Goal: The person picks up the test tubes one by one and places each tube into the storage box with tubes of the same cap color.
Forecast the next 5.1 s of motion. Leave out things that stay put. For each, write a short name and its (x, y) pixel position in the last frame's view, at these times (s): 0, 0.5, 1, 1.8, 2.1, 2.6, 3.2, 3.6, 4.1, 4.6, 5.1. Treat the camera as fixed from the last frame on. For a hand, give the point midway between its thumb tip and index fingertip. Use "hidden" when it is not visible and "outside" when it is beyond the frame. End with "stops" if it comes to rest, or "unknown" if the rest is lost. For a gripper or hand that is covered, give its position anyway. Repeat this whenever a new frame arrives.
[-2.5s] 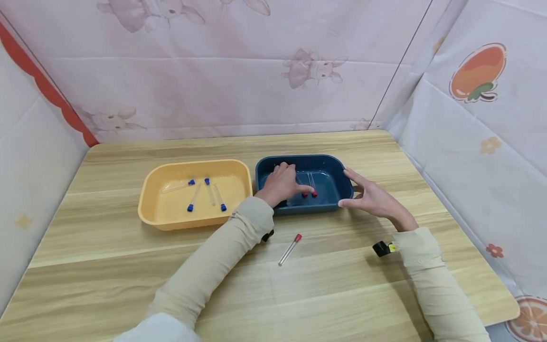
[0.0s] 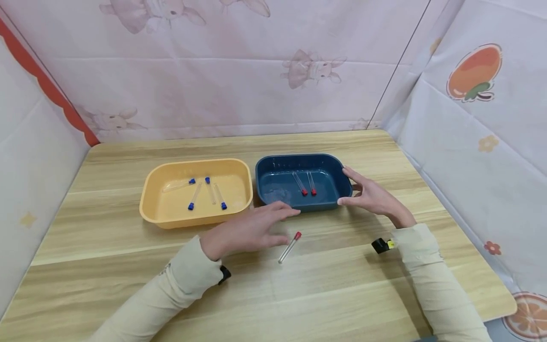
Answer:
left hand: (291, 227) (288, 240) (288, 246) (289, 247) (290, 247) (290, 248) (291, 249) (290, 252) (289, 256) (292, 259) (295, 245)

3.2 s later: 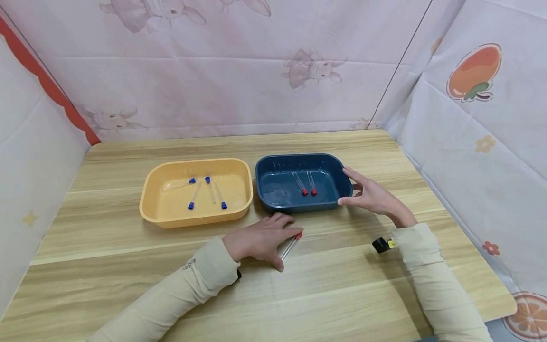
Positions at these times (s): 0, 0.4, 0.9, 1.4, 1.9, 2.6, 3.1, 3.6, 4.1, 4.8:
clear test tube with red cap: (291, 248) (289, 251) (289, 254) (292, 257) (295, 244) (292, 206) (294, 184) (293, 171) (295, 168) (294, 173)
left hand: (291, 249) (290, 251) (289, 256) (293, 259) (296, 245) (292, 209) (293, 188) (295, 176) (296, 170) (294, 177)

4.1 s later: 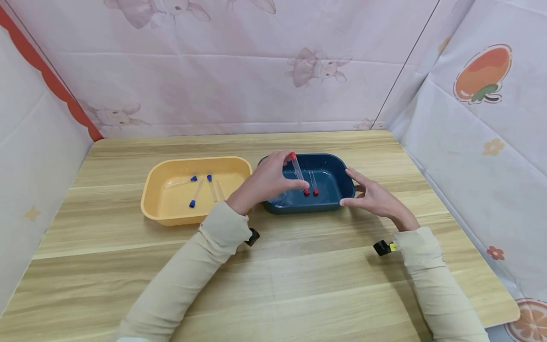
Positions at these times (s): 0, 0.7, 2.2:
clear test tube with red cap: (297, 168) (296, 173) (295, 179)
left hand: (298, 170) (296, 177) (293, 183)

